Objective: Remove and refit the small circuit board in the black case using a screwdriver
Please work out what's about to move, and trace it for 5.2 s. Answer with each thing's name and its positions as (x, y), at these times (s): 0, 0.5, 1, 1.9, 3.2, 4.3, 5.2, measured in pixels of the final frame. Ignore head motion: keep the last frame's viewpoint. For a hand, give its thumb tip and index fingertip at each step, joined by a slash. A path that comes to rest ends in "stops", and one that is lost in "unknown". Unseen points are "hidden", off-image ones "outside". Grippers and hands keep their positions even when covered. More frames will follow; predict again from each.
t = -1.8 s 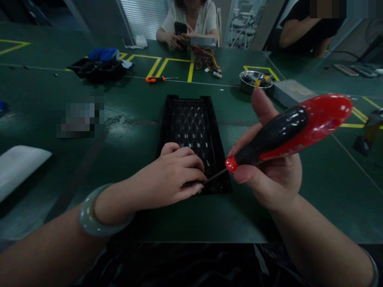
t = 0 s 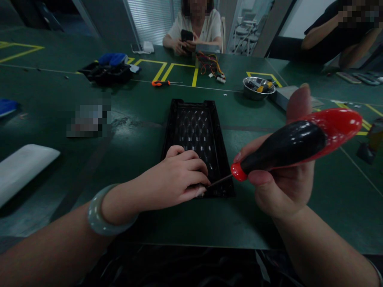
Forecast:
red and black screwdriver: hidden hidden hidden (308, 151) (203, 147) stops
left hand: (206, 189)/(209, 187) (206, 188)/(209, 188) (207, 188)/(210, 187) (206, 190)/(208, 187) (211, 192)/(213, 177) (210, 183)/(213, 170) (184, 134)/(195, 138)
right hand: (245, 181)/(265, 145) (235, 184)/(244, 164) (247, 192)/(242, 167) (304, 150)/(331, 116) (224, 161)/(203, 152) (222, 162)/(198, 153) (224, 149)/(215, 130)

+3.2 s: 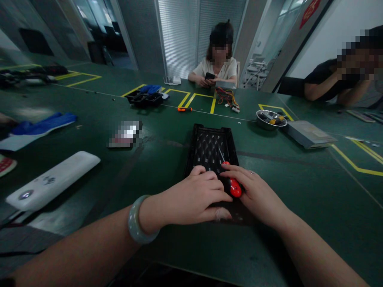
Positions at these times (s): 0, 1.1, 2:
left hand: (232, 218)/(232, 202) (231, 208)/(233, 195) (211, 160)/(218, 163)
right hand: (241, 187)/(222, 176) (239, 188)/(217, 177) (243, 176)/(234, 157)

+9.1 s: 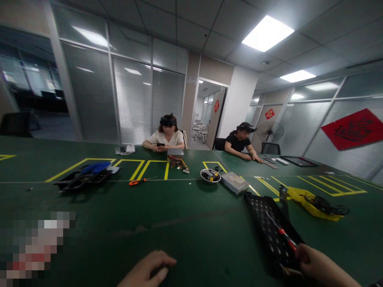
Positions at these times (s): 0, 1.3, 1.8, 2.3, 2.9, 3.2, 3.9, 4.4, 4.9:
small circuit board: (290, 272) (290, 272) (290, 272) (288, 269) (290, 240) (288, 249) stops
right hand: (301, 265)/(296, 260) (301, 253)/(295, 245) (306, 274)/(300, 275) (294, 268)/(292, 273) (298, 247)/(292, 243) (296, 272)/(290, 274) (284, 260)/(282, 264) (300, 243)/(301, 244) (298, 245)/(294, 240)

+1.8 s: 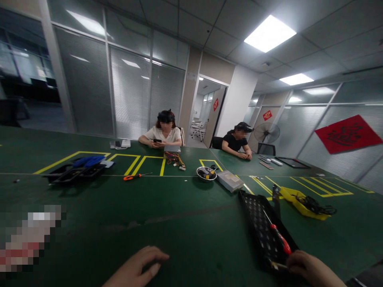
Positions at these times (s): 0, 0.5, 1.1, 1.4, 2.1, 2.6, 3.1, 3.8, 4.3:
black plastic case: (269, 231) (267, 230) (267, 230) (267, 230) (267, 230) (269, 231) (270, 233) (255, 247) (202, 244)
small circuit board: (278, 265) (276, 265) (279, 238) (170, 234) stops
right hand: (293, 270)/(288, 271) (283, 264)/(280, 269) (287, 244)/(281, 240) (284, 268)/(278, 269) (273, 256)/(271, 260) (289, 241)/(290, 241) (287, 242)/(284, 238) (281, 265)/(272, 250) (229, 265)/(216, 238)

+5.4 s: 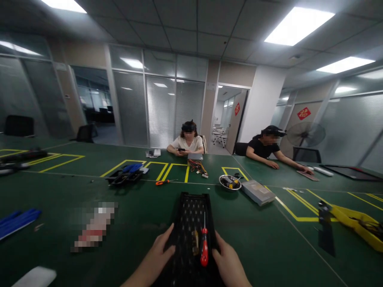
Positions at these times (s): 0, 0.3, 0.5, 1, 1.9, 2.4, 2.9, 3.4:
left hand: (174, 245)/(171, 225) (172, 248)/(172, 224) (175, 249)/(180, 231) outside/(188, 277) (186, 269)/(187, 271) (180, 285)/(178, 283) (177, 276)/(177, 277) (179, 258)/(178, 262)
right hand: (217, 251)/(209, 227) (215, 249)/(210, 228) (214, 244)/(212, 225) (203, 280)/(196, 276) (203, 272)/(201, 276) (202, 286)/outside (204, 286)/(205, 286) (206, 265)/(202, 261)

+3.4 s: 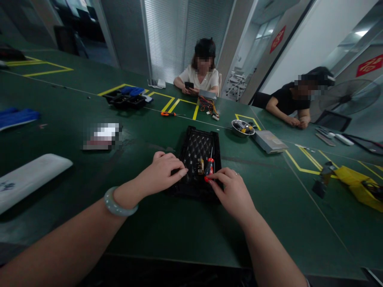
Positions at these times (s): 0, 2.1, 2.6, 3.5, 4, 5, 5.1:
red and black screwdriver: (211, 163) hidden (226, 176) (221, 171) (235, 162) (231, 158) (232, 158)
left hand: (187, 172)/(184, 175) (188, 179)/(183, 182) (179, 157)/(176, 169) (188, 175)/(192, 173) (189, 171)/(191, 169) (207, 165)/(206, 167) (207, 163)/(205, 164)

